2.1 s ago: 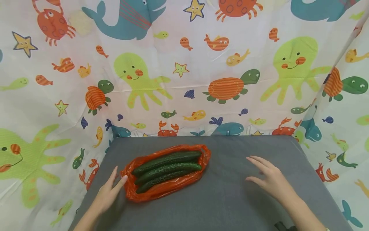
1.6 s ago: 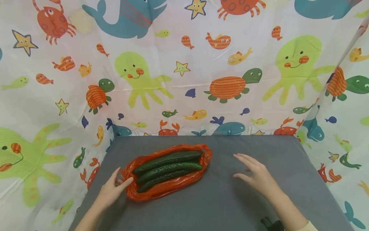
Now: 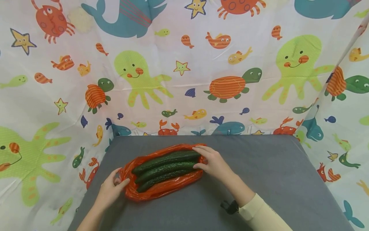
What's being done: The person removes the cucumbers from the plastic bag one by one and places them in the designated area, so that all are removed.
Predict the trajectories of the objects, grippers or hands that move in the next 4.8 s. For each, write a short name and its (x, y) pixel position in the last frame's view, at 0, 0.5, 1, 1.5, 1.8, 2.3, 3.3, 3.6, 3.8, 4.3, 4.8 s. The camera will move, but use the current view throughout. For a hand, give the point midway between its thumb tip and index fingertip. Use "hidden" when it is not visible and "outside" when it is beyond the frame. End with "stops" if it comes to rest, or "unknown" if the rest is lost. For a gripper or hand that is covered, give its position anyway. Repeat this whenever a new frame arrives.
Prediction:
long dark green cucumber: (165, 158) (165, 158) (165, 158) (165, 158) (166, 159) (166, 159) (166, 153) (171, 150) (174, 149) (184, 144) (193, 143)
right hand: (194, 157) (182, 157) (176, 154) (174, 157) (175, 157) (174, 156) (177, 150) (182, 147) (186, 146) (194, 142) (204, 141)

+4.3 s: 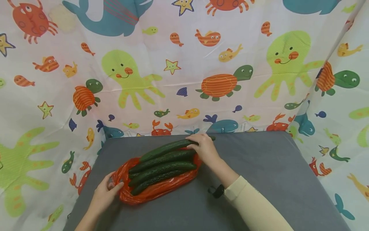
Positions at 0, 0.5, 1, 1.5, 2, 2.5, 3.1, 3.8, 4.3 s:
long dark green cucumber: (176, 144) (186, 142) (195, 141) (202, 140) (209, 139) (218, 137) (227, 136) (234, 136) (238, 138)
right hand: (187, 142) (197, 140) (206, 139) (212, 138) (218, 138) (227, 136) (235, 135) (241, 136) (245, 136)

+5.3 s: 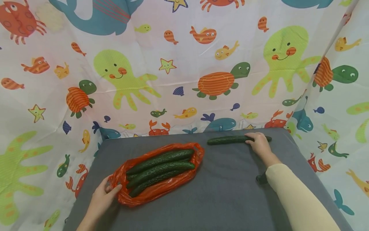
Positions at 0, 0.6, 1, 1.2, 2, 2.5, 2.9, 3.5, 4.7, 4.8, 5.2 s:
right hand: (246, 137) (245, 138) (243, 137) (242, 135) (231, 133) (222, 133) (213, 135) (197, 141) (179, 160) (178, 162) (176, 165)

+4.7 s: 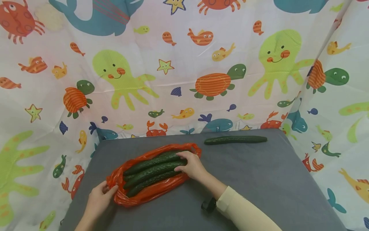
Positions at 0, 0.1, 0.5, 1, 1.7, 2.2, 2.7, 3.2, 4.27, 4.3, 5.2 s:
curved bumpy green cucumber: (157, 169) (157, 169) (157, 169) (157, 169) (158, 168) (160, 164) (162, 158) (169, 153) (187, 145) (188, 145) (205, 141)
right hand: (177, 160) (176, 162) (174, 165) (174, 164) (175, 161) (179, 157) (185, 151) (191, 146) (207, 140) (207, 140) (221, 139)

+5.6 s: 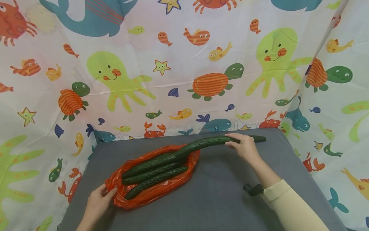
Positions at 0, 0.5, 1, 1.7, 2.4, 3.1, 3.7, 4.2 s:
curved bumpy green cucumber: (210, 141) (219, 139) (229, 139) (238, 141) (238, 143) stops
right hand: (226, 138) (235, 138) (244, 138) (252, 141) (251, 143) (250, 144) (245, 140) (236, 136)

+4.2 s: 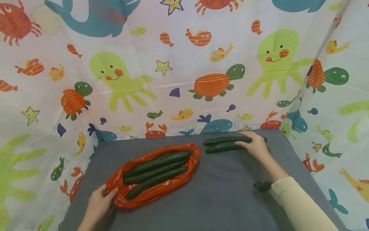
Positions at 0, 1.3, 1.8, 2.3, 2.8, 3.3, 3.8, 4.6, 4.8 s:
right hand: (237, 137) (207, 136) (195, 139) (186, 144) (181, 148) (175, 152) (175, 157) stops

